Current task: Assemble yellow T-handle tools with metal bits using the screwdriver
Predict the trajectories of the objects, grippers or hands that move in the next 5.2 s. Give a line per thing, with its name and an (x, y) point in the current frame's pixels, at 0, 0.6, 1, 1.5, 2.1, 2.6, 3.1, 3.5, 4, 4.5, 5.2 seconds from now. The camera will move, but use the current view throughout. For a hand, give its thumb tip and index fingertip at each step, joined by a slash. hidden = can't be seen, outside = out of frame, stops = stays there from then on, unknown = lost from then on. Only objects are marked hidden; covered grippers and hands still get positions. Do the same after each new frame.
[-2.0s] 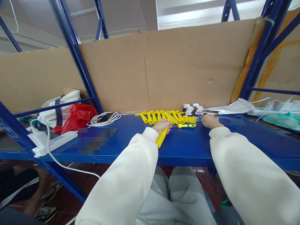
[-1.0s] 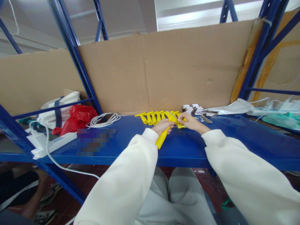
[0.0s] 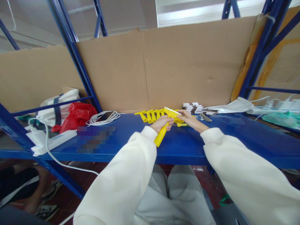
green and yellow screwdriver: (181, 125) (181, 125) (183, 125) (182, 116) (185, 109) (185, 109) (184, 110) stops
left hand: (176, 120)/(172, 119) (176, 118)/(171, 117) (168, 119)/(165, 117) (168, 119)/(165, 118) (169, 122)/(167, 119) (171, 120)/(168, 119) (168, 122)/(167, 119) stops
right hand: (176, 115)/(175, 112) (176, 114)/(175, 113) (187, 126)/(190, 124) (182, 110)/(187, 113) (189, 100)/(192, 107) (189, 100)/(192, 107) (189, 100)/(189, 106) (187, 104)/(186, 104) (187, 104)/(192, 110) (186, 109)/(186, 105) (185, 105)/(192, 111)

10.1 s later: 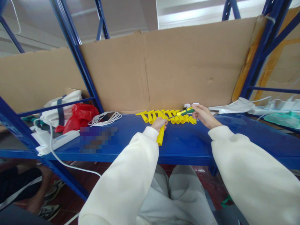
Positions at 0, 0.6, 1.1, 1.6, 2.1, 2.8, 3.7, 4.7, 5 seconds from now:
right hand: (189, 104)/(191, 107) (188, 105)/(193, 109) (188, 106)/(191, 108) (189, 105)/(192, 107) (188, 107)/(191, 109) (188, 106)/(191, 109) (187, 106)/(191, 110) (190, 105)/(193, 106) (185, 109)/(189, 111)

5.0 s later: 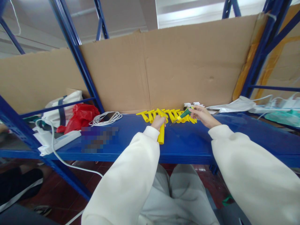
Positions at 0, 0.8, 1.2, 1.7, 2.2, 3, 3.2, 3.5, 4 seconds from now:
yellow T-handle tool: (162, 129) (162, 128) (163, 128) (165, 128) (168, 127) (170, 126) stops
green and yellow screwdriver: (183, 115) (178, 124) stops
left hand: (166, 119)/(166, 118) (167, 119)/(166, 114) (168, 121)/(172, 112) (171, 123)/(178, 117) (172, 125)/(180, 121) (173, 124)/(181, 120) (173, 124)/(180, 120) (173, 122)/(179, 118) (172, 124)/(181, 117)
right hand: (186, 108)/(190, 110) (184, 122)/(188, 123) (205, 118)/(200, 116) (201, 121)/(197, 121) (199, 120)/(197, 122) (182, 120)/(182, 121) (182, 120)/(182, 121) (180, 117)/(181, 117) (180, 117)/(182, 119)

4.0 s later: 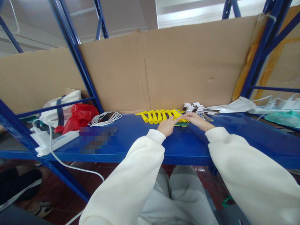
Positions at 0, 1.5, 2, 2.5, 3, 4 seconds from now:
left hand: (172, 125)/(182, 117) (177, 121)/(172, 110) (178, 123)/(176, 111) (178, 123)/(176, 111) (178, 123)/(175, 110) (179, 124)/(177, 113)
right hand: (180, 118)/(182, 120) (204, 119)/(203, 120) (202, 119)/(200, 122) (201, 119)/(199, 122) (198, 121)/(196, 123) (179, 113)/(182, 115)

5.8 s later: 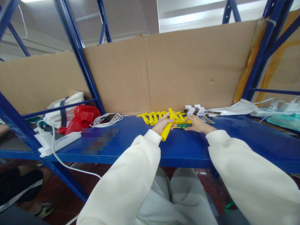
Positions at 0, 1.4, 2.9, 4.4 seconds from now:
green and yellow screwdriver: (180, 126) (192, 111) (188, 111) (188, 111)
right hand: (182, 128)/(184, 123) (196, 101)/(201, 106) (193, 103)/(198, 107) (196, 101)/(193, 109)

